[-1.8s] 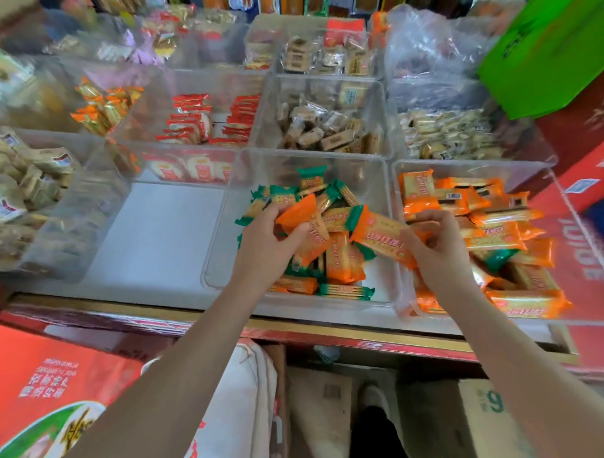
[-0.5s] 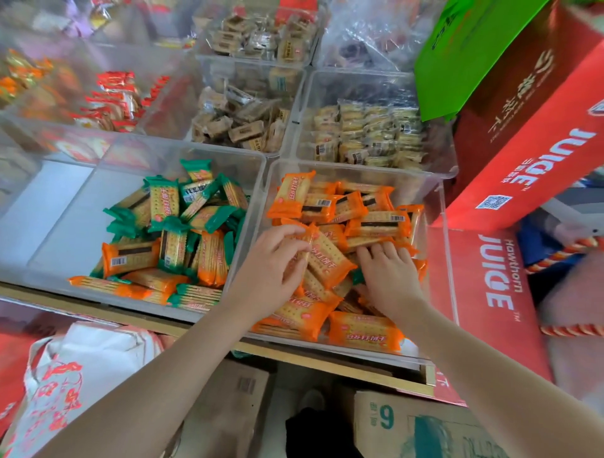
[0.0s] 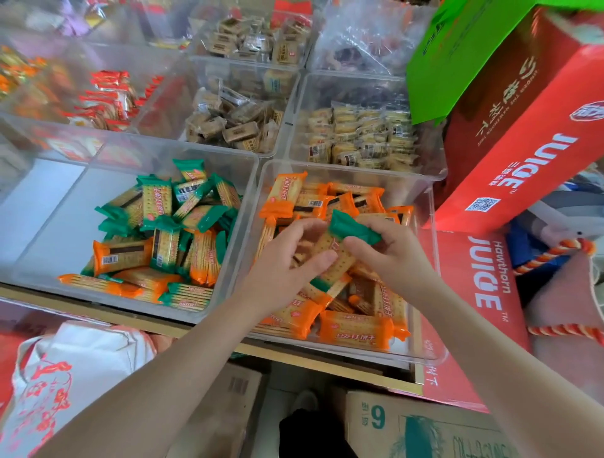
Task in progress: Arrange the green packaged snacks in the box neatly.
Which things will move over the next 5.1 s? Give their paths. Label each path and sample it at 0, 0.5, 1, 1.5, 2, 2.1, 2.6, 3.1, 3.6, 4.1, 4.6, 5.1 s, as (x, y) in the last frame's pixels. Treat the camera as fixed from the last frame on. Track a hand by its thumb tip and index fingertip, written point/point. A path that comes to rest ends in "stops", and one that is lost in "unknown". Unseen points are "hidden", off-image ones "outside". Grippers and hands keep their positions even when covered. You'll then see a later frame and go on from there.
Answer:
green cracker packet: (337, 251) (205, 264) (214, 263) (219, 257) (187, 243) (188, 254) (169, 276) stops
green cracker packet: hidden hidden hidden (279, 238) (279, 238) (279, 238) (285, 240) (255, 221) (190, 258) (162, 243) (125, 243) (125, 243)
green cracker packet: hidden hidden hidden hidden hidden hidden hidden hidden (280, 238) (225, 220) (168, 224) (152, 233)
left hand: (336, 250)/(333, 224) (209, 252)/(206, 240) (220, 254)/(215, 244) (224, 246)/(219, 233) (196, 241)/(185, 225) (200, 249)/(188, 221) (252, 239)/(256, 221) (250, 210)/(248, 201) (189, 237)/(181, 231) (159, 227)/(151, 224) (114, 252)/(130, 233) (119, 259)/(114, 243)
right hand: (341, 236)/(340, 238) (285, 256)/(272, 246) (280, 266)/(258, 248) (335, 262)/(311, 251) (275, 244)/(294, 246) (286, 242)/(294, 242) (305, 242)/(295, 238) (270, 222)/(270, 229) (292, 234)/(287, 234) (225, 216)/(227, 198) (158, 211)/(172, 209) (182, 259)/(178, 261)

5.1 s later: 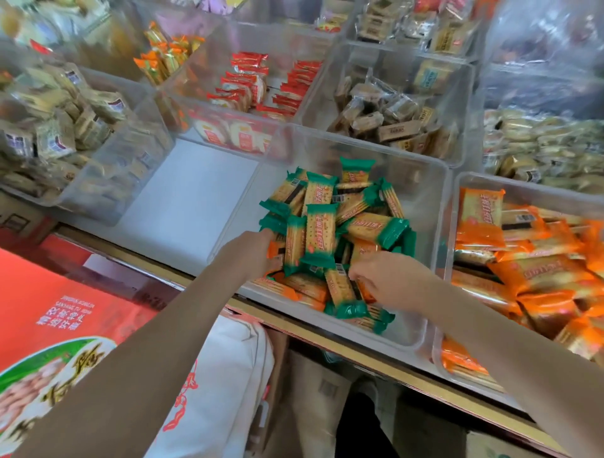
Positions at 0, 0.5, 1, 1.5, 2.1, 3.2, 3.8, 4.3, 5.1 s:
orange cracker packet: (274, 255) (293, 232) (378, 198) (481, 292) hidden hidden hidden hidden hidden
orange cracker packet: (364, 269) (367, 279) (441, 284) (540, 289) (535, 287) (535, 287) hidden hidden hidden
orange cracker packet: hidden hidden (378, 271) (378, 271) (381, 275) (398, 248) (550, 289) (558, 290) hidden
orange cracker packet: (274, 287) (274, 287) (274, 287) (274, 287) hidden (293, 275) (529, 300) (511, 314) (511, 314)
left hand: (283, 260)/(272, 240) (294, 222)/(287, 209) (383, 177)/(383, 170) (503, 287)/(508, 256) (304, 277)/(300, 259) (297, 275)/(290, 268) (521, 304)/(525, 266) (490, 258)/(477, 244) (491, 247)/(484, 220)
right hand: (359, 273)/(347, 273) (365, 270)/(346, 249) (431, 241)/(432, 223) (559, 249)/(541, 245) (396, 266)/(394, 268) (414, 247)/(409, 235) (551, 276)/(538, 262) (475, 243)/(457, 195) (590, 286)/(530, 233)

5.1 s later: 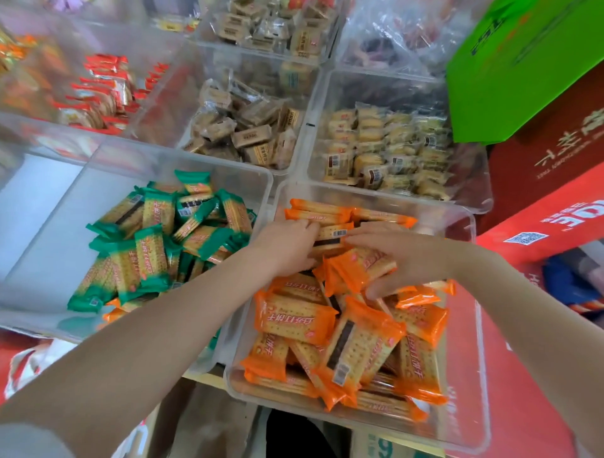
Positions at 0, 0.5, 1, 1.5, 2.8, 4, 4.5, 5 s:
green cracker packet: hidden hidden (299, 254) (293, 259) (111, 262) hidden hidden hidden
orange cracker packet: (136, 309) (136, 309) (136, 309) (136, 309) (136, 309) (166, 288) (170, 287) (178, 287)
left hand: (316, 252)/(314, 224) (312, 295)/(309, 244) (294, 306)/(288, 287) (257, 275)/(265, 275) (103, 282)/(102, 247) (145, 324)/(172, 309) (155, 307)/(153, 295) (159, 301)/(197, 305)
right hand: (359, 290)/(339, 237) (329, 252)/(319, 254) (306, 254)/(308, 243) (305, 251)/(295, 239) (156, 284)/(158, 282) (167, 271)/(179, 271) (176, 269)/(189, 273) (183, 272)/(195, 270)

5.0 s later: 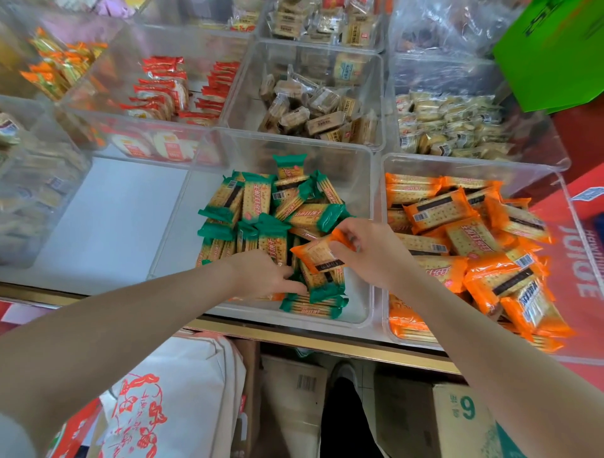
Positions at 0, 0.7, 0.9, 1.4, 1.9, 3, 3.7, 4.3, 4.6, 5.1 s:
orange cracker packet: (323, 253) (299, 249) (338, 237) (437, 234) hidden hidden hidden hidden hidden hidden
orange cracker packet: (270, 296) (267, 288) (275, 275) (423, 209) (472, 223) hidden hidden hidden hidden hidden
left hand: (278, 277)/(310, 279) (263, 286)/(286, 264) (280, 279)/(280, 263) (398, 195)/(403, 182) (463, 229)/(461, 202) (460, 303)/(451, 267) (435, 238)/(454, 195) (479, 323)/(471, 289) (443, 306)/(465, 289) (451, 269)/(455, 233)
right hand: (328, 238)/(332, 238) (310, 240)/(312, 233) (359, 218)/(357, 207) (441, 241)/(432, 225) (539, 229)/(525, 212) (484, 283)/(475, 247) (483, 229)/(485, 211) (534, 317)/(503, 268) (516, 315)/(501, 255) (492, 262)/(497, 221)

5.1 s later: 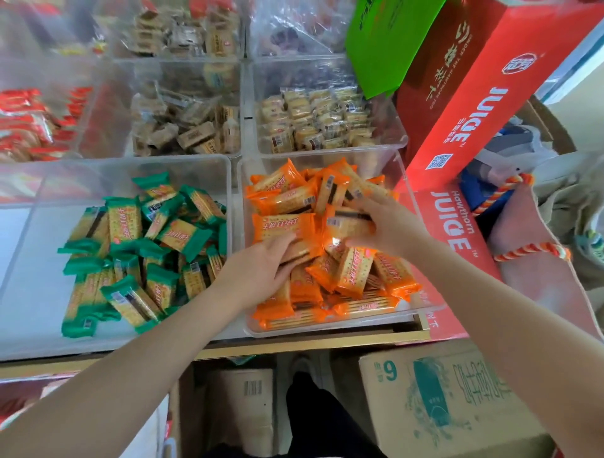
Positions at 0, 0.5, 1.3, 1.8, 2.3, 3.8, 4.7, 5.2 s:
orange cracker packet: hidden hidden hidden (173, 246) (153, 239) hidden hidden hidden
green cracker packet: hidden hidden hidden hidden hidden hidden (112, 256) (93, 258)
green cracker packet: hidden hidden hidden hidden hidden hidden (142, 262) (157, 264)
left hand: (299, 258)/(301, 223) (233, 255)/(234, 247) (152, 294)/(156, 236) (133, 313)/(140, 290) (122, 263)/(112, 225) (105, 261)/(83, 225) (137, 281)/(141, 232) (120, 277)/(115, 245)
right hand: (344, 241)/(349, 203) (252, 218)/(251, 217) (167, 284)/(158, 268) (171, 251)/(178, 238) (158, 222)/(154, 222) (121, 231)/(109, 212) (153, 260)/(160, 255) (159, 269)/(146, 252)

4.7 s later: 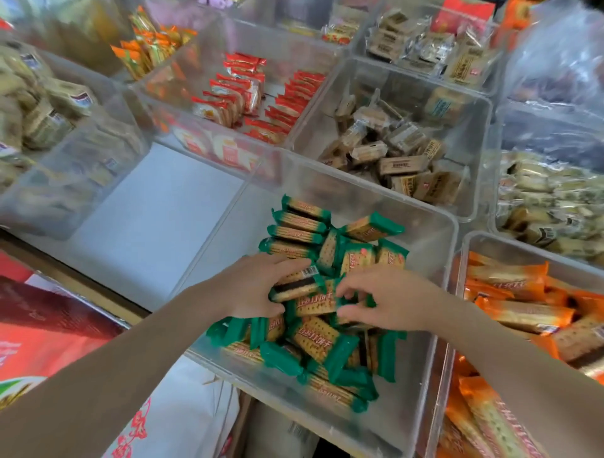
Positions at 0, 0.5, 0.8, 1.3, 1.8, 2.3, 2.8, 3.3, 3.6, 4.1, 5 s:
green cracker packet: (296, 283) (277, 274) (277, 265) (278, 277) (269, 258) (288, 255) (283, 249) (268, 250) (280, 253) stops
green cracker packet: (317, 301) (313, 296) (319, 324) (318, 300) (318, 300) (318, 300) (318, 300) (318, 300) (318, 300) (308, 303) (335, 257)
left hand: (290, 307)/(314, 253) (277, 294)/(282, 253) (278, 283)/(283, 239) (275, 287)/(286, 258) (256, 267)/(257, 255) (267, 256)/(279, 244) (262, 233)/(269, 232) (251, 285)/(254, 265) (226, 297)/(239, 274) (238, 282)/(251, 266) (281, 210)/(295, 179)
right hand: (331, 307)/(329, 295) (314, 303)/(302, 270) (325, 330)/(302, 300) (299, 244)/(297, 229) (291, 254)/(290, 214) (308, 234)/(305, 218) (290, 247)/(292, 239) (287, 253)/(285, 240) (313, 254)/(322, 253) (294, 303)/(321, 298) (322, 260)/(331, 227)

